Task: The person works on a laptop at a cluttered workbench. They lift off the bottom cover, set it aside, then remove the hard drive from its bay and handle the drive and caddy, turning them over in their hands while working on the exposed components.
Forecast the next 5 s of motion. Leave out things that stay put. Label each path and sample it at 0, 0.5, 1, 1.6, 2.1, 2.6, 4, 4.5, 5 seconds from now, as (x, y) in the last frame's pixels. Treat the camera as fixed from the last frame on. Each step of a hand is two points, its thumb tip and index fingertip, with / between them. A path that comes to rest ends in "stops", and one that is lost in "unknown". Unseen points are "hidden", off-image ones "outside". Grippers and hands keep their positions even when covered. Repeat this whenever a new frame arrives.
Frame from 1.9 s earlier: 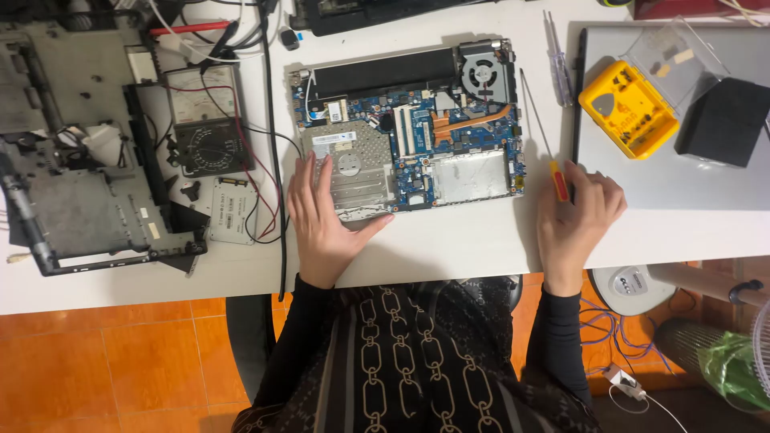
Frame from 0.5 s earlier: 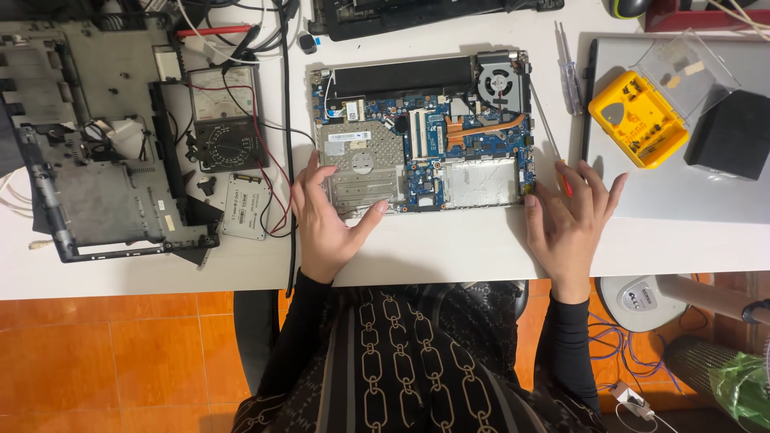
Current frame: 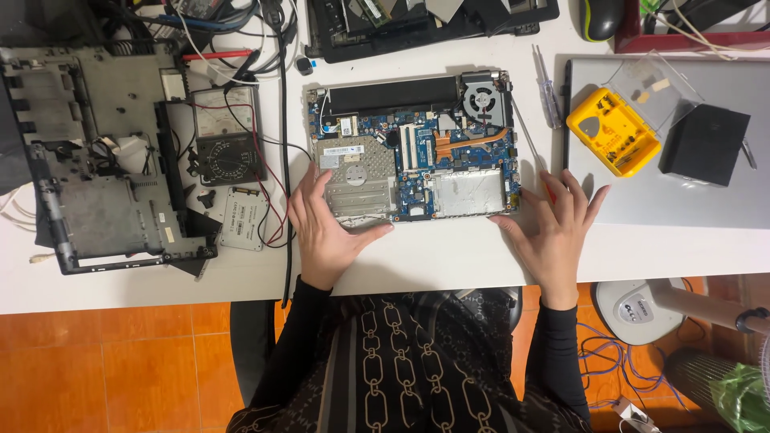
left hand: (391, 229)/(328, 173) (390, 225)/(325, 170) (386, 222)/(320, 171) (364, 212)/(308, 178) (363, 205)/(312, 166) (373, 171)/(312, 133) (289, 131)/(238, 85) (169, 140)/(84, 110) (163, 141)/(130, 141)
right hand: (491, 219)/(523, 196) (492, 218)/(523, 197) (496, 215)/(525, 198) (523, 206)/(524, 196) (523, 206)/(525, 196) (520, 206)/(521, 195) (517, 207)/(520, 194) (513, 208)/(518, 192) (511, 206)/(517, 188)

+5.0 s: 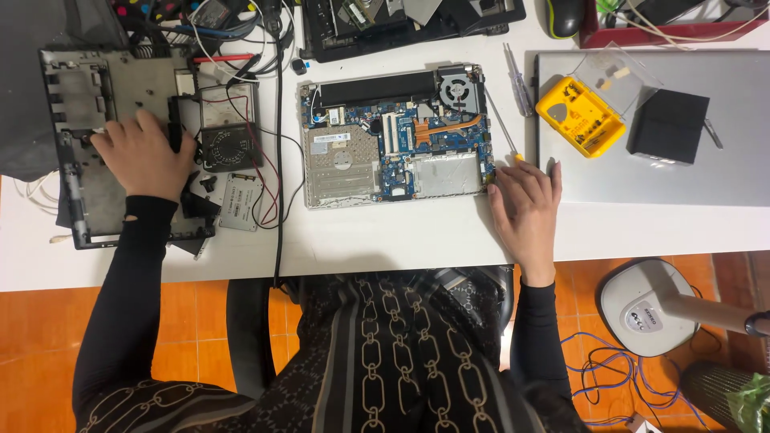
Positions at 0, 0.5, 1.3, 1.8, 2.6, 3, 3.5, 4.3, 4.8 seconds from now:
black laptop bottom cover: (125, 147) (111, 142) outside (324, 153) (450, 177) (389, 86) (367, 112) (373, 136) (378, 129)
left hand: (181, 140)/(154, 139) (165, 139)/(135, 124) outside (297, 146)/(311, 124) (278, 100)/(277, 47) (292, 105)/(288, 67) (292, 136)/(286, 107) (328, 167)/(296, 144) (341, 171)/(299, 141)
right hand: (492, 188)/(497, 172) (493, 188)/(499, 172) (523, 195)/(519, 185) (516, 139)/(572, 76) (567, 164)/(556, 150) (524, 71)/(518, 76) (491, 106)/(508, 65) (463, 136)/(491, 101) (465, 136)/(495, 98)

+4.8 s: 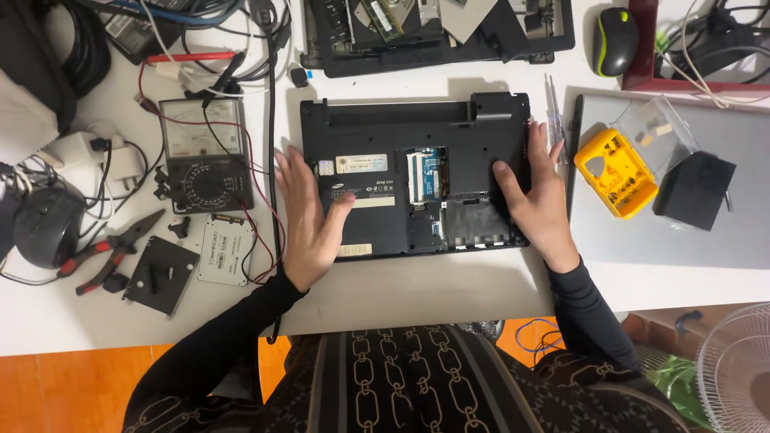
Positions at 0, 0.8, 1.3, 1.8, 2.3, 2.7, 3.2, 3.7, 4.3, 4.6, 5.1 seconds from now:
black laptop bottom cover: (419, 177) (417, 176) (419, 176) (421, 173) (419, 165) (427, 162) (427, 168) (422, 157) (417, 154) (416, 158) (414, 162)
left hand: (349, 197)/(293, 151) (346, 194)/(298, 144) (358, 193)/(317, 143) (373, 192)/(343, 136) (380, 185)/(355, 132) (384, 183)/(358, 131) (396, 162)/(357, 108) (397, 156)/(356, 107) (395, 171)/(361, 119) stops
right hand: (500, 165)/(537, 120) (499, 164)/(531, 127) (502, 165)/(530, 126) (494, 160)/(513, 114) (485, 155)/(497, 108) (490, 155)/(502, 109) (473, 145)/(491, 97) (468, 138)/(484, 89) (487, 144)/(502, 102) (482, 152)/(496, 110) (482, 152)/(494, 113)

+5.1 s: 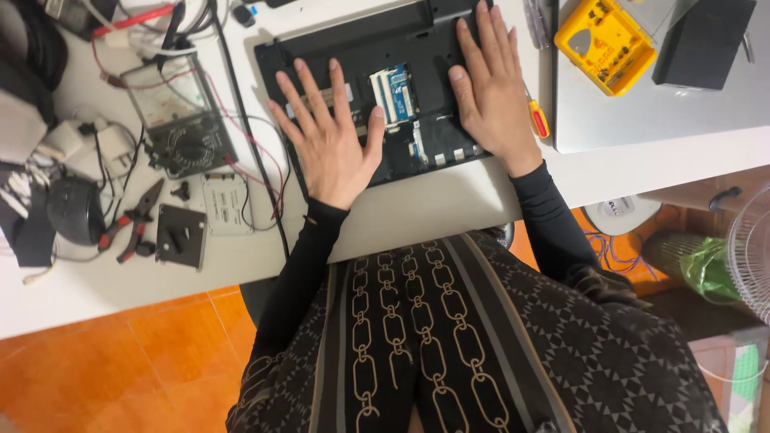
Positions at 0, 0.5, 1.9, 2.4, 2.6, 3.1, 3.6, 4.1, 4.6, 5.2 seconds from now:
black laptop bottom cover: (385, 96) (376, 107) (366, 102) (371, 103) (373, 97) (358, 102) (374, 95) (372, 100) (373, 108) (369, 101)
left hand: (374, 110)/(328, 63) (370, 111)/(309, 71) (249, 146)/(219, 101) (276, 146)/(267, 139) (270, 147)/(259, 142) (282, 77)/(249, 38) (305, 67)/(265, 30) (311, 67)/(278, 32) (313, 77)/(294, 41) (369, 54)/(361, 32)
right hand: (452, 73)/(460, 26) (432, 86)/(441, 42) (347, 124)/(356, 75) (303, 129)/(305, 71) (300, 128)/(297, 74) (354, 101)/(363, 46) (433, 52)/outside (415, 19)/outside (415, 27)/outside (418, 38)/outside

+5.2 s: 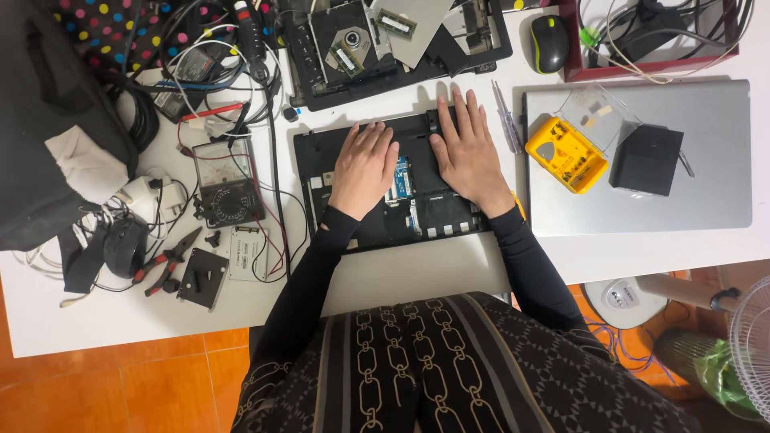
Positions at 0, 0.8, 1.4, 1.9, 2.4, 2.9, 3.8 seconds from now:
black laptop bottom cover: (391, 180) (401, 178) (394, 165) (386, 163) (391, 167) stops
left hand: (394, 146)/(389, 130) (423, 143)/(418, 120) (363, 181)/(355, 152) (342, 198)/(323, 164) (379, 182)/(358, 153) (404, 174)/(377, 143) (374, 218)/(354, 192)
right hand: (433, 137)/(441, 97) (446, 146)/(455, 106) (441, 156)/(449, 118) (451, 160)/(458, 128) (455, 165)/(464, 132) (467, 159)/(467, 135) (471, 201)/(473, 175)

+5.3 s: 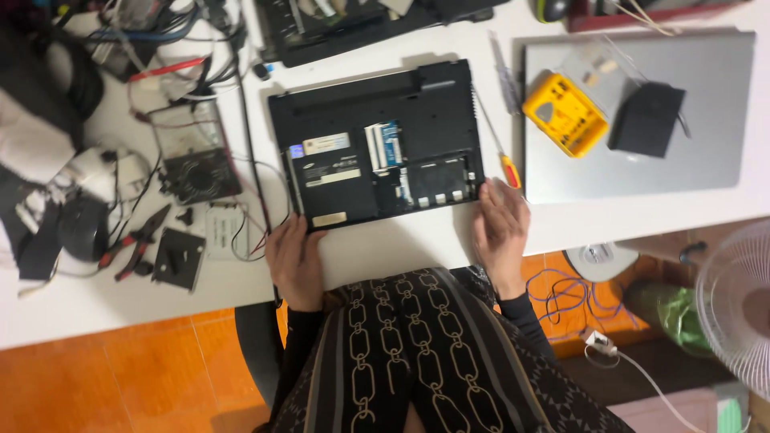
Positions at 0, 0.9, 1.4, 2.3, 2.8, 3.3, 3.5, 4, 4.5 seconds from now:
black laptop bottom cover: (378, 144) (378, 144) (358, 154) (342, 156) (368, 140) (391, 134) (396, 136) (393, 153) (389, 159)
laptop body with blue motherboard: (380, 147) (380, 147) (365, 151) (352, 153) (374, 139) (389, 136) (392, 138) (391, 152) (389, 159)
left hand: (318, 232)/(302, 219) (324, 228)/(292, 215) (315, 230)/(283, 216) (296, 221)/(265, 203) (279, 188)/(268, 170) (268, 185)/(263, 167) (270, 182)/(262, 170) (312, 229)/(271, 206) (319, 236)/(293, 216)
right hand: (483, 210)/(487, 185) (463, 201)/(483, 174) (468, 200)/(488, 182) (506, 160)/(508, 141) (497, 161)/(514, 131) (487, 149)/(513, 128) (486, 150)/(513, 129) (494, 190)/(501, 174) (479, 195)/(493, 177)

